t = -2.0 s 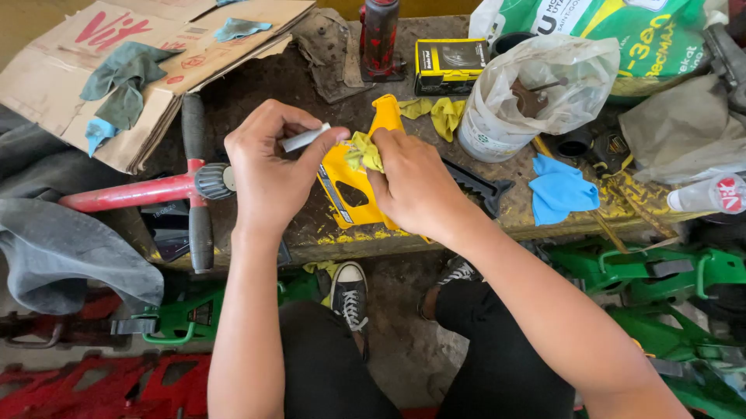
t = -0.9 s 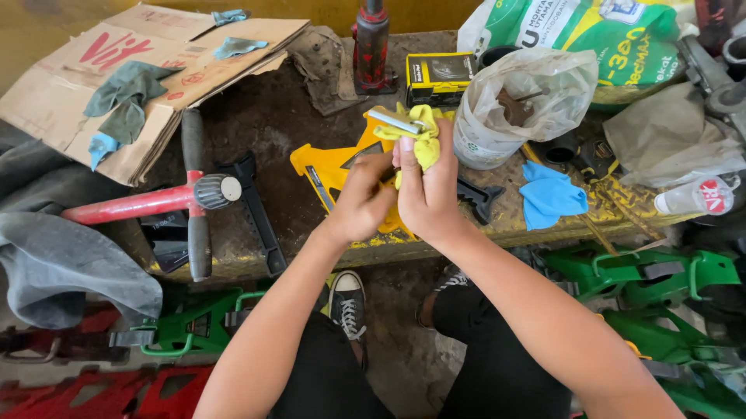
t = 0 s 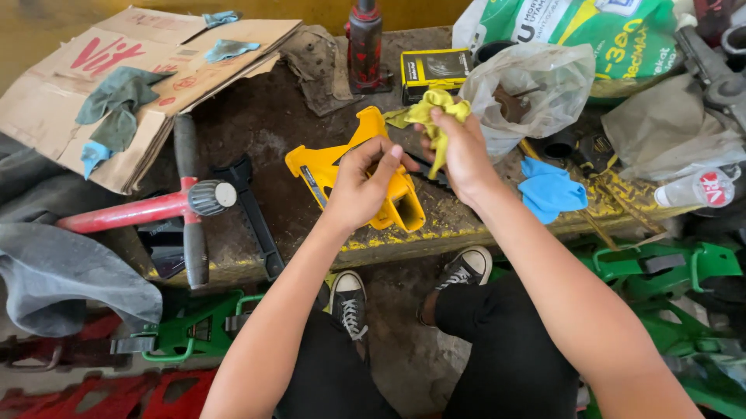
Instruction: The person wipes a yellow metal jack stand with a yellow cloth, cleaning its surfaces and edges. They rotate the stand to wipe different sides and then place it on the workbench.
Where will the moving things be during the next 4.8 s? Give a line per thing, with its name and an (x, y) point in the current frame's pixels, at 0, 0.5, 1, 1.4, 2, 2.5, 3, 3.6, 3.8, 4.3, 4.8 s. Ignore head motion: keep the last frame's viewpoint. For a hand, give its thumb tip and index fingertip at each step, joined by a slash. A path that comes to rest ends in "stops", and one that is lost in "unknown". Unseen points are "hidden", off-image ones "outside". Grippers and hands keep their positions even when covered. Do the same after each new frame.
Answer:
yellow metal jack stand: (353, 177) (353, 177) (353, 177) (353, 177) (352, 175) (333, 189) (348, 180) (346, 182) (344, 183) (335, 179) (329, 189)
yellow cloth: (439, 119) (412, 134) (439, 131) (406, 136) (407, 136) (366, 173) (400, 159) (397, 177) (370, 179) (346, 181) (344, 185)
silver metal locking pin with chain: (410, 123) (414, 137) (418, 148) (388, 155) (324, 170) (317, 164) (314, 140) (310, 138) (300, 134) (284, 136) (272, 153)
left hand: (400, 150)/(403, 168) (400, 154)/(395, 167) (411, 163)/(400, 167) (433, 192)/(391, 107) (338, 140)/(382, 145) (320, 134)/(364, 126) (319, 106)/(357, 113) (316, 104)/(349, 110) (306, 102)/(340, 107) (289, 105)/(319, 111) (278, 117)/(312, 128)
right hand: (435, 112)/(431, 106) (407, 132)/(397, 134) (443, 122)/(432, 137) (407, 135)/(398, 115) (411, 148)/(405, 125) (361, 174)/(359, 165) (406, 148)/(406, 134) (412, 137)/(383, 146) (382, 147)/(370, 130) (351, 175)/(356, 147) (345, 179)/(357, 167)

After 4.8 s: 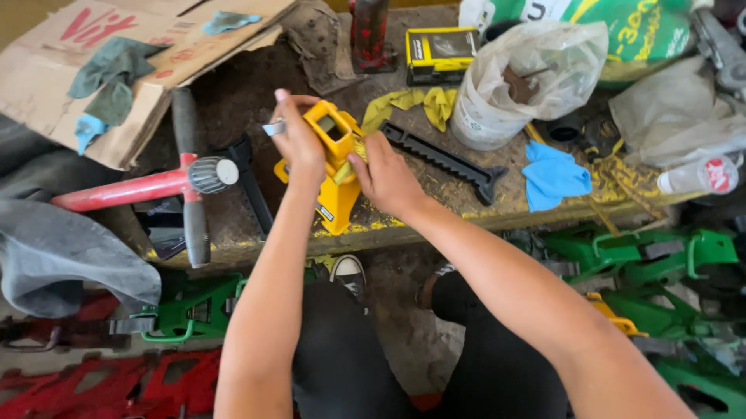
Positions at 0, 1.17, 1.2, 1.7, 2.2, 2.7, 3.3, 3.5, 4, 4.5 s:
yellow metal jack stand: (331, 169) (353, 179) (353, 181) (357, 175) (342, 176) (343, 178) (353, 181) (352, 179) stops
yellow cloth: (350, 163) (386, 158) (384, 161) (392, 179) (384, 158) (385, 157) (370, 187) (365, 199) (350, 228) hidden
silver metal locking pin with chain: (275, 128) (325, 178) (325, 180) (314, 167) (285, 145) hidden hidden hidden hidden hidden
left hand: (282, 91)/(317, 103) (350, 156)/(313, 108) (353, 158)/(319, 110) (345, 148)/(325, 107) (283, 141)/(287, 149) (304, 150)/(307, 152) (363, 185)/(324, 113) (359, 179)/(325, 106) (358, 179)/(351, 119) (360, 182)/(352, 115)
right hand: (351, 157)/(363, 145) (388, 166)/(390, 150) (387, 174)/(390, 150) (390, 144)/(380, 153) (370, 155)/(372, 157) (374, 153)/(369, 155) (373, 176)/(369, 172) (376, 173)/(375, 163) (362, 244)/(342, 235) (362, 257)/(332, 239)

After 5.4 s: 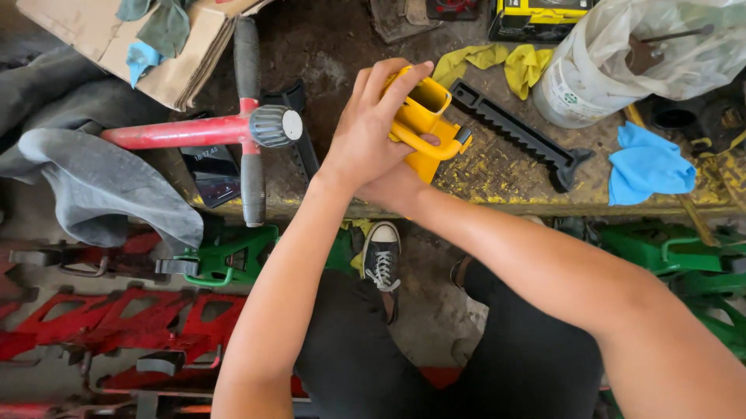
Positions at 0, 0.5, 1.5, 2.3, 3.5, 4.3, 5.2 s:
yellow metal jack stand: (414, 134) (417, 138) (413, 152) (416, 147) (416, 149) stops
yellow cloth: hidden hidden (424, 176) (442, 128) (443, 120) (453, 73) (424, 112)
left hand: (430, 143)/(429, 67) (423, 145)/(424, 68) (425, 146)/(421, 68) (429, 147)/(416, 68) (427, 140)/(416, 60) stops
right hand: (346, 180)/(341, 168) (332, 147)/(329, 124) (429, 185)/(434, 163) (449, 141)/(447, 117) (438, 128)/(438, 100) (454, 89)/(460, 65) (416, 144)/(419, 74)

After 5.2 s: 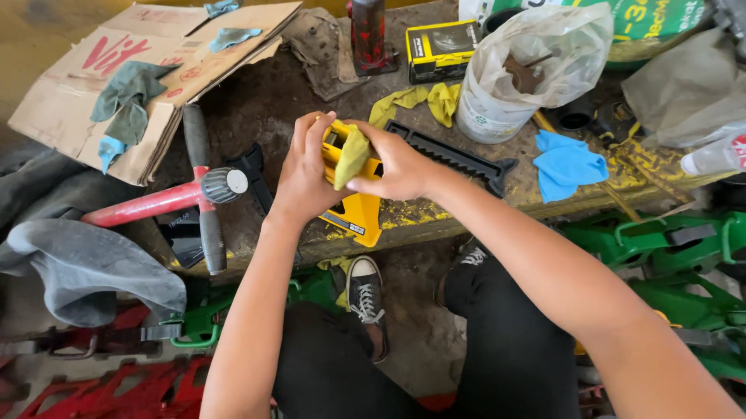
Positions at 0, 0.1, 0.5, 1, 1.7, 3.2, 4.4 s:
yellow cloth: (351, 154) (353, 157) (367, 147) (346, 153) (341, 146) (368, 191) (371, 151)
left hand: (358, 182)/(332, 116) (355, 182)/(330, 117) (362, 185)/(329, 117) (358, 186)/(311, 109) (359, 189)/(287, 106) (350, 204)/(327, 141) (347, 195)/(318, 143)
right hand: (349, 181)/(341, 125) (357, 195)/(341, 121) (360, 171)/(355, 146) (321, 165)/(338, 138) (315, 161)/(329, 126) (368, 202)/(365, 186) (387, 147)/(372, 133)

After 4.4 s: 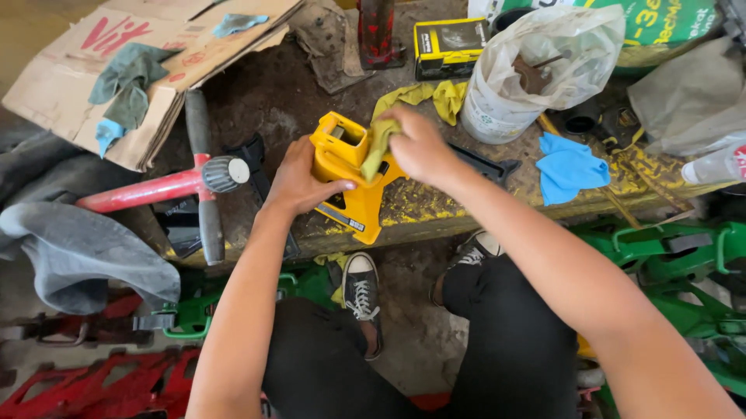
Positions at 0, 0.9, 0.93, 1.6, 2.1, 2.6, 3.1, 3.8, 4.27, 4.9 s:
yellow cloth: (380, 142) (360, 122) (360, 122) (384, 92) (370, 122) (372, 130) (361, 118) (360, 115) (361, 112) (376, 104)
left hand: (353, 186)/(326, 132) (355, 188)/(325, 136) (355, 189)/(325, 137) (353, 186)/(324, 134) (356, 187)/(324, 129) (377, 166)/(342, 98) (373, 143)/(338, 100) (370, 149)/(336, 95) (377, 152)/(323, 90) (385, 131)/(343, 100)
right hand: (397, 139)/(381, 124) (383, 141)/(352, 114) (386, 144)/(356, 118) (394, 96)/(386, 77) (386, 106)/(374, 105) (376, 134)/(373, 116) (370, 129)/(359, 114) (365, 127)/(355, 117) (363, 118)/(357, 112) (373, 106)/(375, 96)

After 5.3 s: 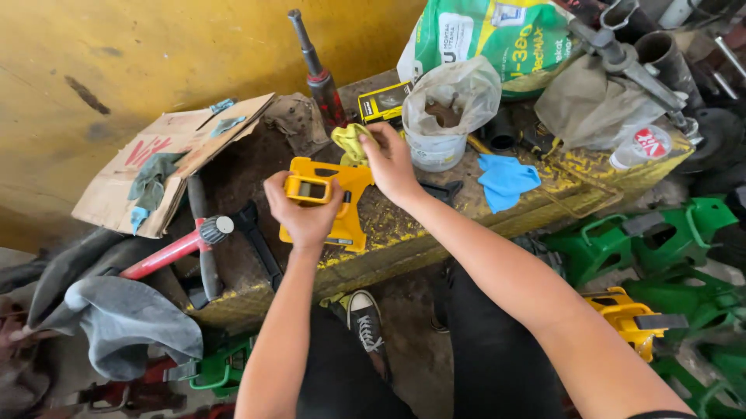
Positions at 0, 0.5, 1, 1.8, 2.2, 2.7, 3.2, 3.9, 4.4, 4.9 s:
yellow metal jack stand: (326, 204) (343, 191) (338, 189) (335, 200) (337, 197) (341, 210) (355, 232) (362, 248) (414, 276) (367, 213)
yellow cloth: (351, 142) (354, 152) (355, 154) (351, 172) (355, 176) (368, 221) (387, 203) (377, 226) (375, 240) (364, 164)
left hand: (333, 180)/(294, 174) (353, 163)/(312, 169) (352, 164)/(308, 174) (352, 201)/(297, 193) (356, 216)/(314, 194) (355, 263)/(332, 228) (370, 311)/(371, 256) (391, 281)/(369, 248) (403, 284)/(386, 260) (369, 249)/(365, 211)
right hand: (361, 139)/(360, 137) (358, 150)/(362, 146) (360, 158)/(363, 151) (350, 176)/(355, 164) (357, 195)/(354, 170) (368, 233)/(366, 220) (386, 215)/(382, 202) (377, 233)/(372, 219) (374, 246)/(377, 238) (359, 168)/(362, 165)

